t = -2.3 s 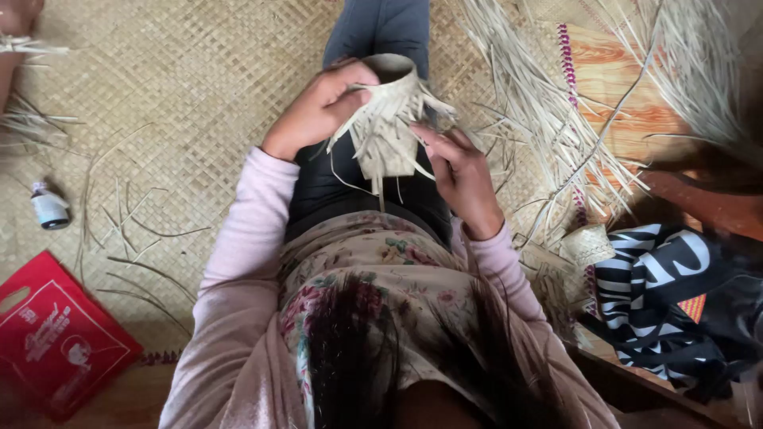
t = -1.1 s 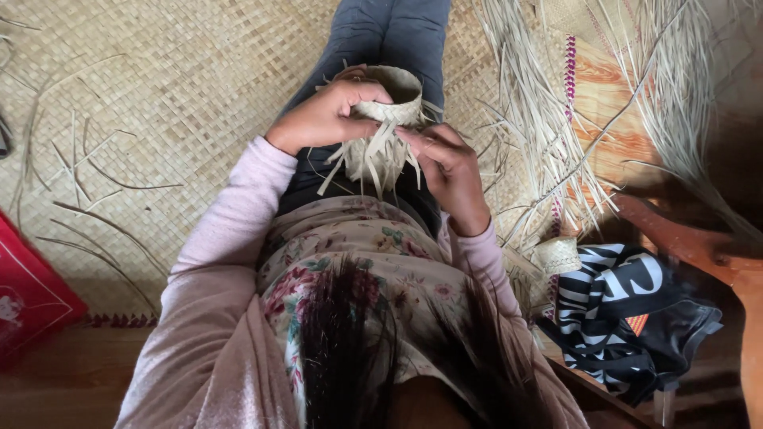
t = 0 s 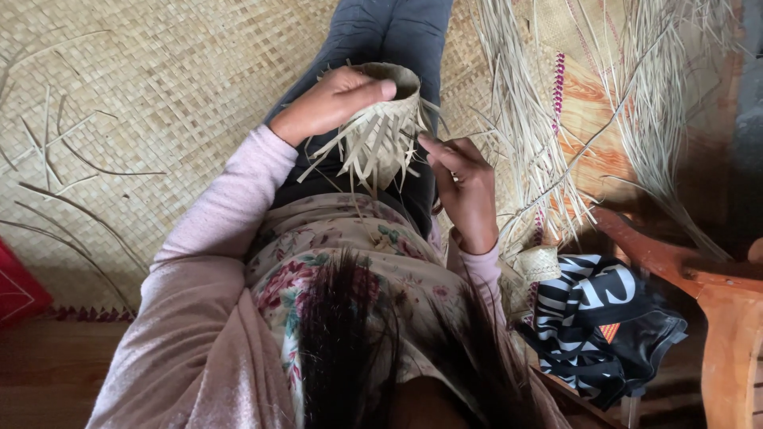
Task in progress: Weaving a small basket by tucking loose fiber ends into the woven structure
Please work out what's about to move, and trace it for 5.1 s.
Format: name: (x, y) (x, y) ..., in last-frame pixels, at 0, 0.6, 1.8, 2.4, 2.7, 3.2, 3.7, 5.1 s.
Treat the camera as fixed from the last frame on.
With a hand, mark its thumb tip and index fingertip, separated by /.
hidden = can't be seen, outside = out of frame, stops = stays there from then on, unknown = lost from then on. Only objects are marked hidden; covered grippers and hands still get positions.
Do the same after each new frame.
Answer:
small woven basket with loose fiber ends: (380, 122) (388, 123) (380, 119) (373, 121) (372, 119) (370, 107) (367, 111) (360, 118)
small black-handled metal weaving tool: (432, 148) (446, 146) (434, 143) (418, 139) (417, 134) (418, 138) hidden (389, 147)
left hand: (388, 88)/(351, 114) (389, 116)/(385, 125) (382, 115)/(373, 121) (372, 108)/(363, 119) (372, 108)/(366, 116) (384, 131)/(388, 129) (353, 112)/(362, 105) (358, 122)/(365, 119)
right hand: (430, 162)/(423, 137) (429, 156)/(424, 132) (415, 145)/(411, 127) (395, 138)/(395, 123) (398, 138)/(391, 118) (404, 140)/(392, 120) (397, 140)/(389, 120) (380, 145)/(373, 126)

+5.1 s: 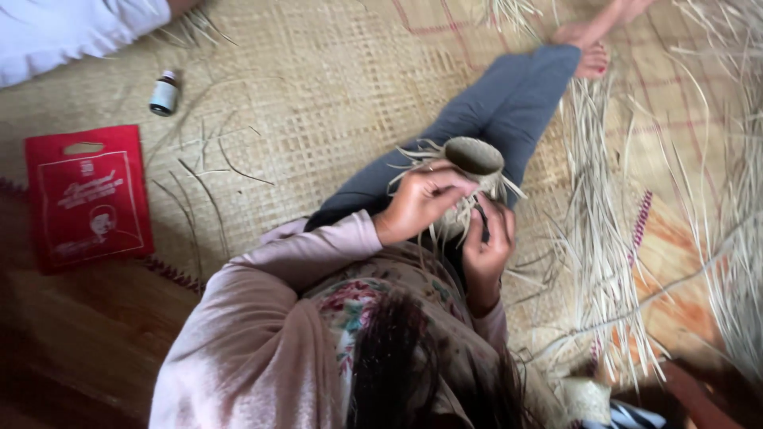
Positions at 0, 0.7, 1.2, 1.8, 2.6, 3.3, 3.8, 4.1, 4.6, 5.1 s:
small black-handled metal weaving tool: (482, 214) (499, 211) (495, 208) (496, 204) (490, 206) (487, 207) (487, 209) (488, 209) (490, 210) hidden
left hand: (463, 187)/(472, 186) (462, 181)/(471, 173) (467, 178)/(473, 170) (464, 181)/(470, 171) (464, 180)/(471, 173) (459, 179)/(473, 177) (459, 184)/(474, 182) (463, 181)/(472, 177) (473, 186)/(480, 175) (467, 189)/(491, 161)
right hand: (474, 211)/(474, 194) (491, 202)/(493, 189) (491, 202)/(490, 192) (492, 201)/(492, 189) (485, 203)/(484, 192) (479, 208)/(482, 196) (478, 210)/(482, 199) (479, 209)/(481, 199) (485, 212)/(487, 195) (489, 218)/(488, 194)

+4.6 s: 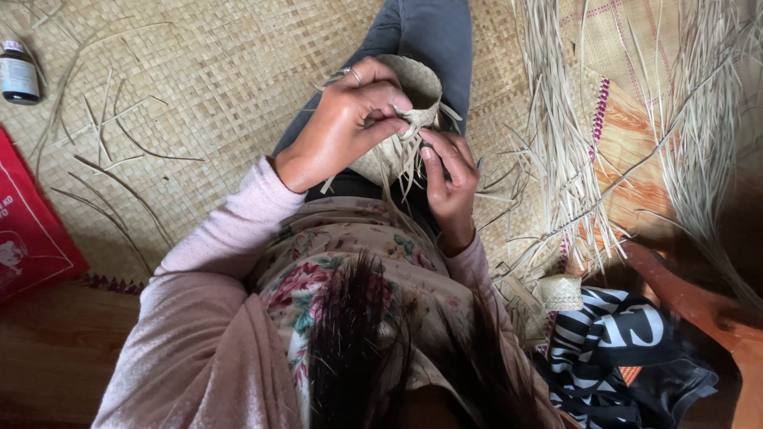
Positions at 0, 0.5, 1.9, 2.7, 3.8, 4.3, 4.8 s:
small woven basket with loose fiber ends: (399, 119) (404, 120) (392, 122) (385, 122) stops
small black-handled metal weaving tool: (429, 148) hidden (443, 159) (446, 150) (436, 144) stops
left hand: (400, 126)/(404, 112) (397, 129)/(415, 91) (406, 139)/(404, 116) (381, 109)/(373, 130) (381, 114)/(383, 121) (383, 127)/(380, 117) (386, 127)/(387, 113)

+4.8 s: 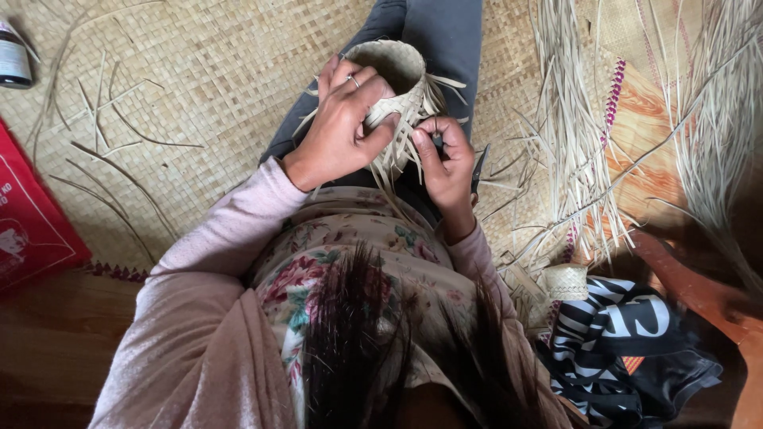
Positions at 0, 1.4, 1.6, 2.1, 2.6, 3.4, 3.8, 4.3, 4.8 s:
small black-handled metal weaving tool: (438, 141) (449, 135) (445, 136) (435, 141) (431, 141) (431, 135) (429, 134) (433, 136) (427, 128)
left hand: (390, 119)/(390, 104) (374, 111)/(379, 100) (375, 109)/(379, 91) (383, 103)/(381, 113) (387, 103)/(375, 116) (378, 123)/(393, 83) (371, 109)/(395, 94) (398, 131)/(402, 133) (375, 106)/(373, 99)
right hand: (417, 136)/(419, 132) (429, 131)/(435, 120) (434, 141)/(418, 118) (434, 149)/(410, 117) (429, 148)/(404, 115) (417, 133)/(407, 110) (413, 138)/(403, 115) (423, 139)/(405, 118) (419, 131)/(400, 110)

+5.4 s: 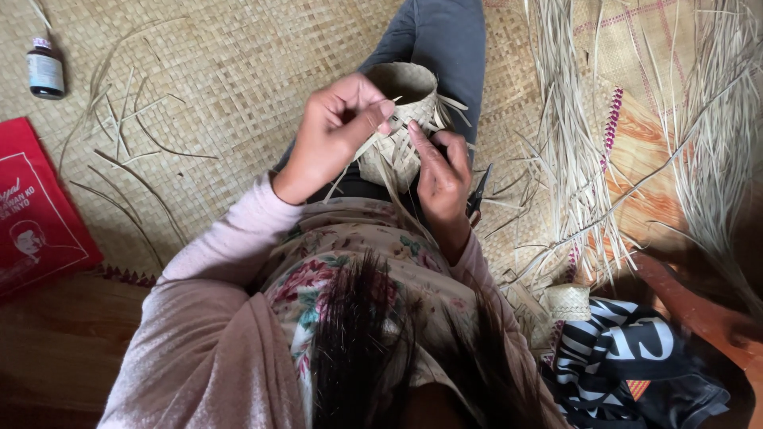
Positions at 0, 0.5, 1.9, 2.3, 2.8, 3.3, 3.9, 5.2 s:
small woven basket with loose fiber ends: (396, 126) (397, 126) (398, 127) (396, 126) (410, 132) stops
small black-handled metal weaving tool: (433, 142) (434, 142) (432, 138) (430, 137) hidden hidden hidden (451, 154)
left hand: (389, 109)/(384, 118) (380, 133)/(376, 135) (393, 127)/(382, 129) (391, 127)/(380, 127) (415, 120)/(406, 125) (397, 137)/(406, 112) (405, 125)/(414, 108) (401, 140)/(415, 104)
right hand: (421, 149)/(412, 127) (420, 151)/(414, 128) (421, 144)/(416, 126) (419, 146)/(413, 126) (439, 150)/(427, 133) (435, 159)/(420, 128) (446, 174)/(425, 141) (425, 145)/(436, 141)

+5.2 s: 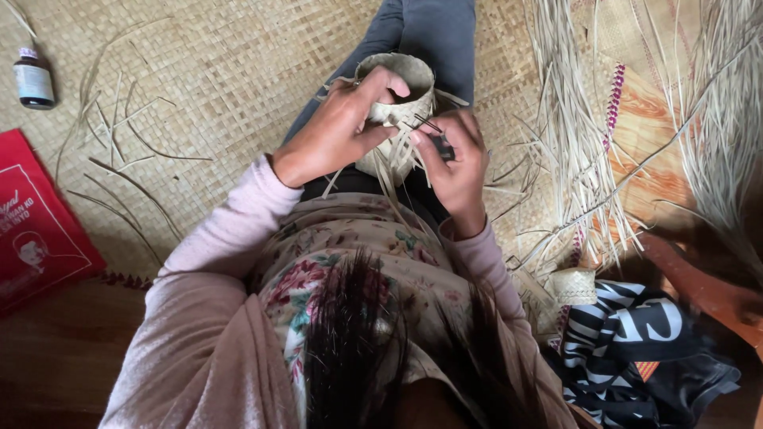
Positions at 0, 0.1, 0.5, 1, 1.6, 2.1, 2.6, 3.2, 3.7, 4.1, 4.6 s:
left hand: (388, 131)/(399, 92) (394, 135)/(404, 107) (404, 130)/(410, 110) (390, 112)/(410, 93) (385, 120)/(414, 103) (382, 115)/(404, 99) (382, 102)/(407, 92) (378, 111)/(408, 88) (380, 109)/(404, 92) (394, 111)/(383, 111) (415, 102)/(402, 100)
right hand: (413, 135)/(424, 130) (417, 132)/(424, 132) (422, 136)/(426, 130) (434, 147)/(436, 144) (420, 147)/(427, 151) (417, 145)/(421, 149) (425, 140)/(428, 147) (428, 140)/(430, 148) (432, 140)/(434, 148) (435, 138)/(436, 143) (427, 138)/(427, 145)

